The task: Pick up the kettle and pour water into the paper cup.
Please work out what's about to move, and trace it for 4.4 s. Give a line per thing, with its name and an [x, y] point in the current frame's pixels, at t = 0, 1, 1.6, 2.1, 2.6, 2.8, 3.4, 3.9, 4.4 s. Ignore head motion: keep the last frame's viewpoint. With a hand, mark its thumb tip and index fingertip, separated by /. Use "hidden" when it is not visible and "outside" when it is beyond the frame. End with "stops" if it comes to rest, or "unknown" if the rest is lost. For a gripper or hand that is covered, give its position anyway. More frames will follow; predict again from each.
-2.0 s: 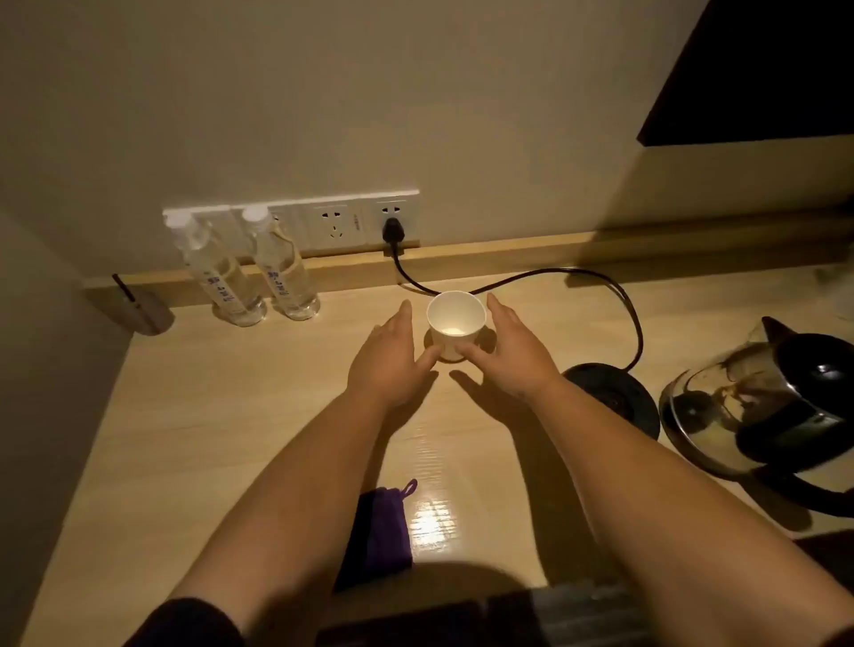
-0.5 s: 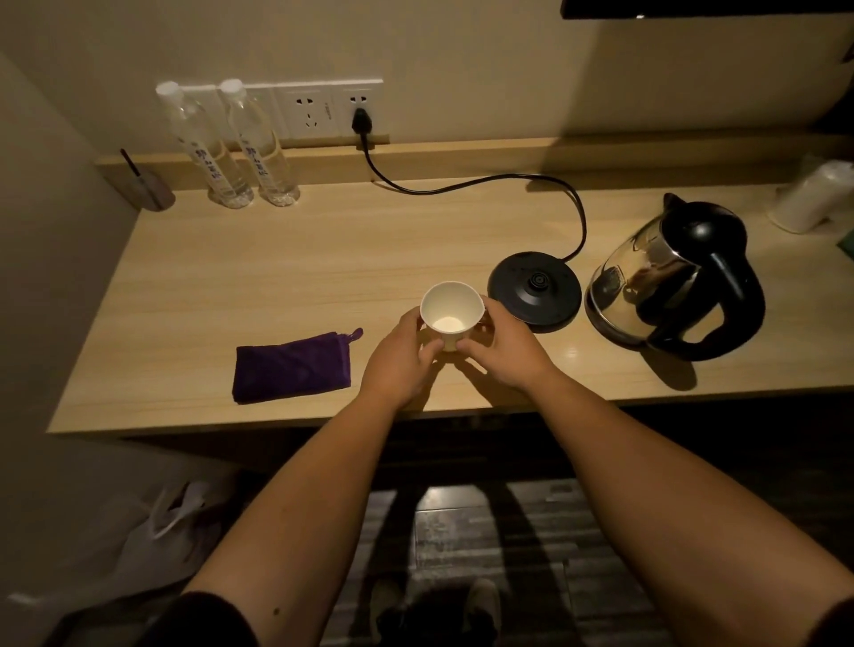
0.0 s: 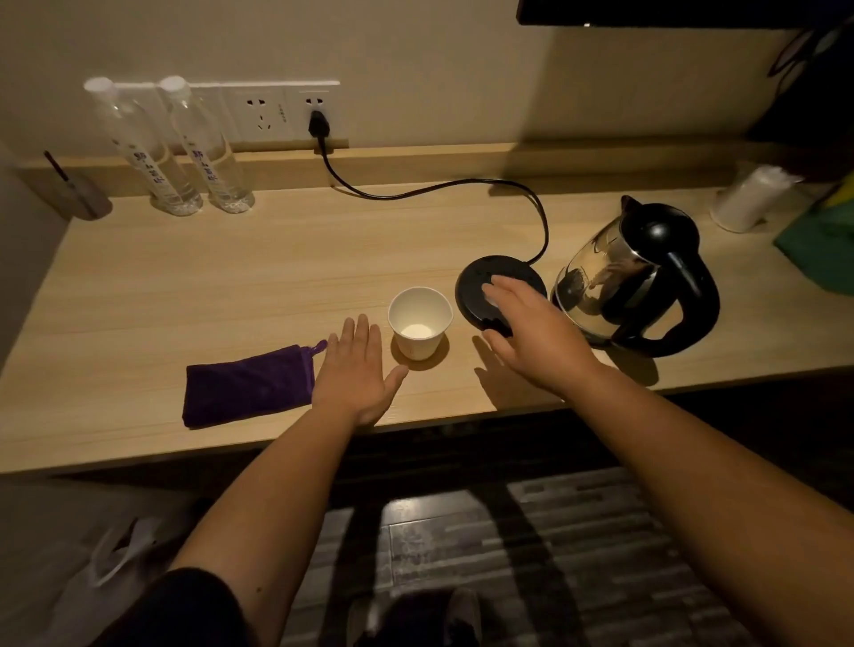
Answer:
steel kettle with black handle: [634, 280] [637, 265] [539, 328] [548, 321] [546, 308] [545, 305] [541, 305] stops
right hand: [484, 331]/[484, 280] [679, 277]/[715, 268] [557, 307]/[559, 263] [521, 292]/[522, 247] [496, 274]/[496, 233] [488, 272]/[490, 232] [478, 271]/[482, 234] [476, 268]/[480, 233] [473, 265]/[477, 231]

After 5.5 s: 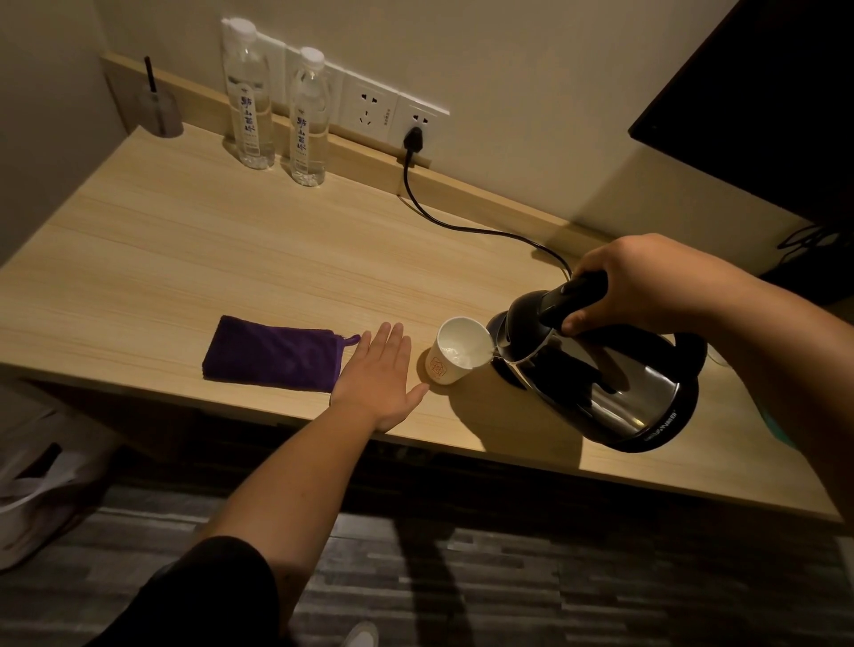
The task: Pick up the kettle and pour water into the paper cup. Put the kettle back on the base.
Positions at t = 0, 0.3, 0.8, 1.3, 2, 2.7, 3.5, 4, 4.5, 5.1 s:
white paper cup: [459, 350] [459, 350] [459, 350] [459, 350] [459, 350] [454, 324] [442, 223] stops
steel kettle with black handle: [596, 370] [600, 369] [578, 382] [637, 399] [640, 392] stops
left hand: [428, 377]/[407, 330] [427, 378]/[406, 330] [426, 378]/[406, 330] [426, 380]/[406, 333] [429, 380]/[406, 333] [437, 328]/[449, 304] [428, 225]/[432, 202] [434, 258]/[413, 227] [435, 353]/[421, 311] [438, 358]/[422, 314]
right hand: [558, 321]/[567, 294] [558, 319]/[567, 292] [591, 348]/[604, 315] [703, 411]/[725, 403] [686, 411]/[738, 405] [453, 349]/[469, 313] [445, 252]/[454, 216] [461, 256]/[477, 225] [503, 334]/[509, 304] [692, 400]/[740, 389]

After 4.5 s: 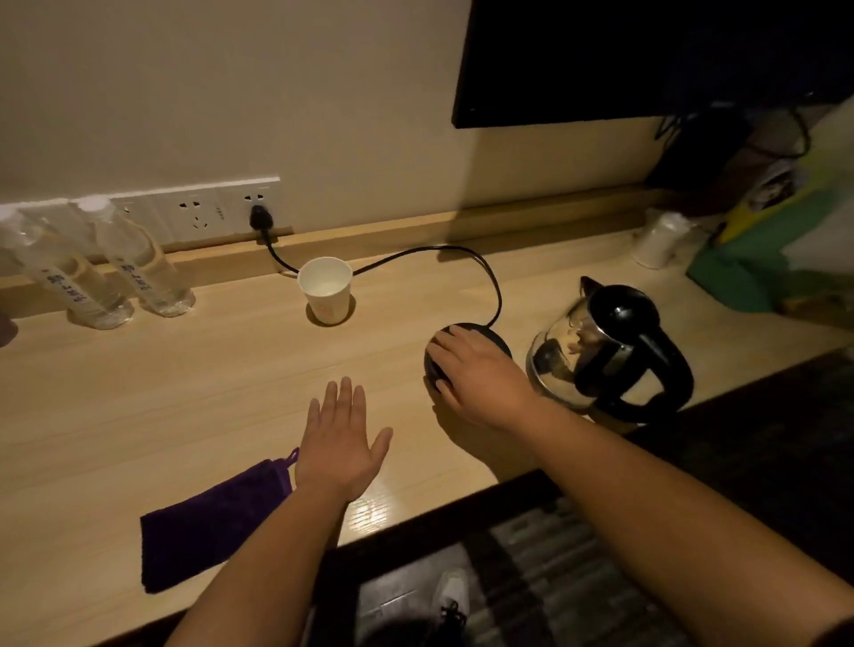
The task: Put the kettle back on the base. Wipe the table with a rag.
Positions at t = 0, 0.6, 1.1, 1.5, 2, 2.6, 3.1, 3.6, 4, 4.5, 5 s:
steel kettle with black handle: [603, 351] [603, 351] [584, 326] [502, 319] [488, 327] [490, 334] stops
purple rag: [213, 526] [213, 526] [213, 526] [213, 526] [213, 526] [213, 526] [213, 526] [213, 526] [213, 526] [227, 520] [178, 543]
left hand: [387, 424]/[356, 383] [392, 425]/[359, 385] [393, 424]/[359, 385] [393, 424]/[360, 384] [392, 426]/[359, 383] [395, 425]/[359, 383] [348, 453]/[300, 406] [179, 522]/[113, 479] [38, 591]/outside outside outside
right hand: [438, 378]/[431, 343] [640, 355]/[679, 320] [634, 339]/[657, 321] [545, 324]/[566, 300] [522, 333]/[545, 305] [496, 356]/[517, 302] [392, 452]/[402, 394] [238, 505]/[251, 428] [163, 587]/[164, 509] [167, 608]/[171, 523] [146, 534]/[112, 533]

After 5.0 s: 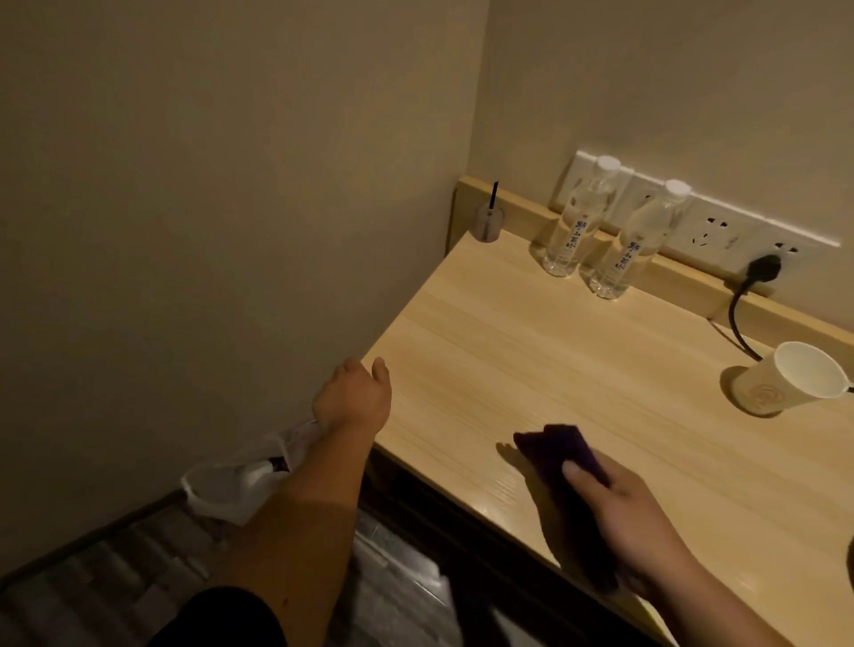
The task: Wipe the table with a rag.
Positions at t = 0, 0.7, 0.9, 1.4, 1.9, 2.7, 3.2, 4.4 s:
purple rag: [567, 494] [461, 295] [462, 376] [545, 441] [520, 284] [618, 525] [608, 324] [752, 434]
left hand: [376, 358]/[351, 370] [376, 359]/[352, 368] [376, 359]/[355, 374] [377, 359]/[353, 370] [376, 358]/[347, 368] [377, 356]/[347, 362] [374, 355]/[345, 364] [486, 423]/[445, 394]
right hand: [559, 467]/[545, 445] [435, 309]/[432, 278] [433, 402]/[425, 364] [558, 399]/[534, 404] [494, 296]/[496, 267] [613, 523]/[590, 493] [581, 334]/[580, 303] [757, 461]/[762, 415]

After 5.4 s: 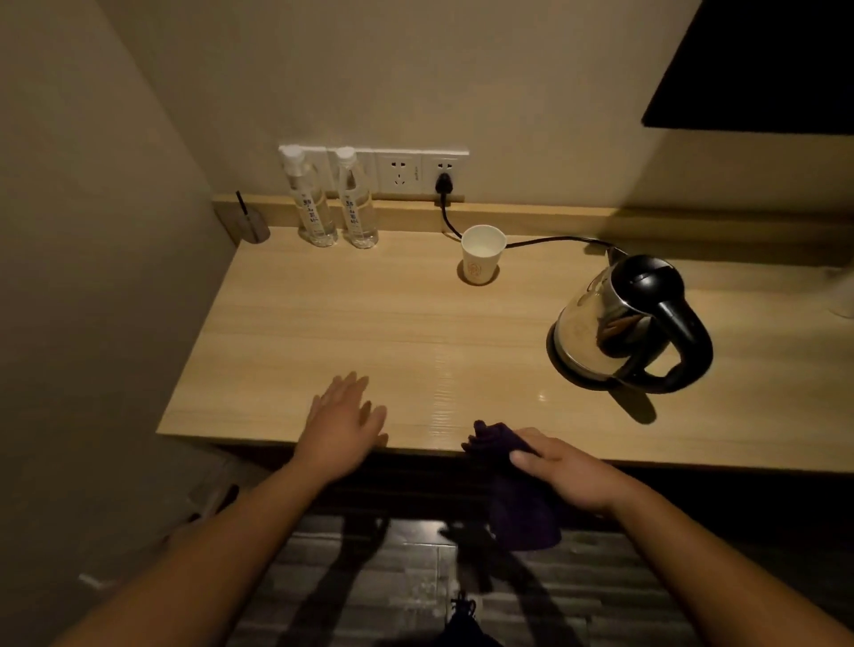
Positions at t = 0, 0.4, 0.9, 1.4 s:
purple rag: [515, 487] [407, 421] [357, 353] [349, 394]
left hand: [382, 403]/[364, 370] [398, 419]/[405, 384] [308, 360]/[321, 349] [305, 438]/[319, 390]
right hand: [507, 450]/[492, 445] [406, 436]/[412, 397] [401, 366]/[396, 362] [377, 441]/[383, 409]

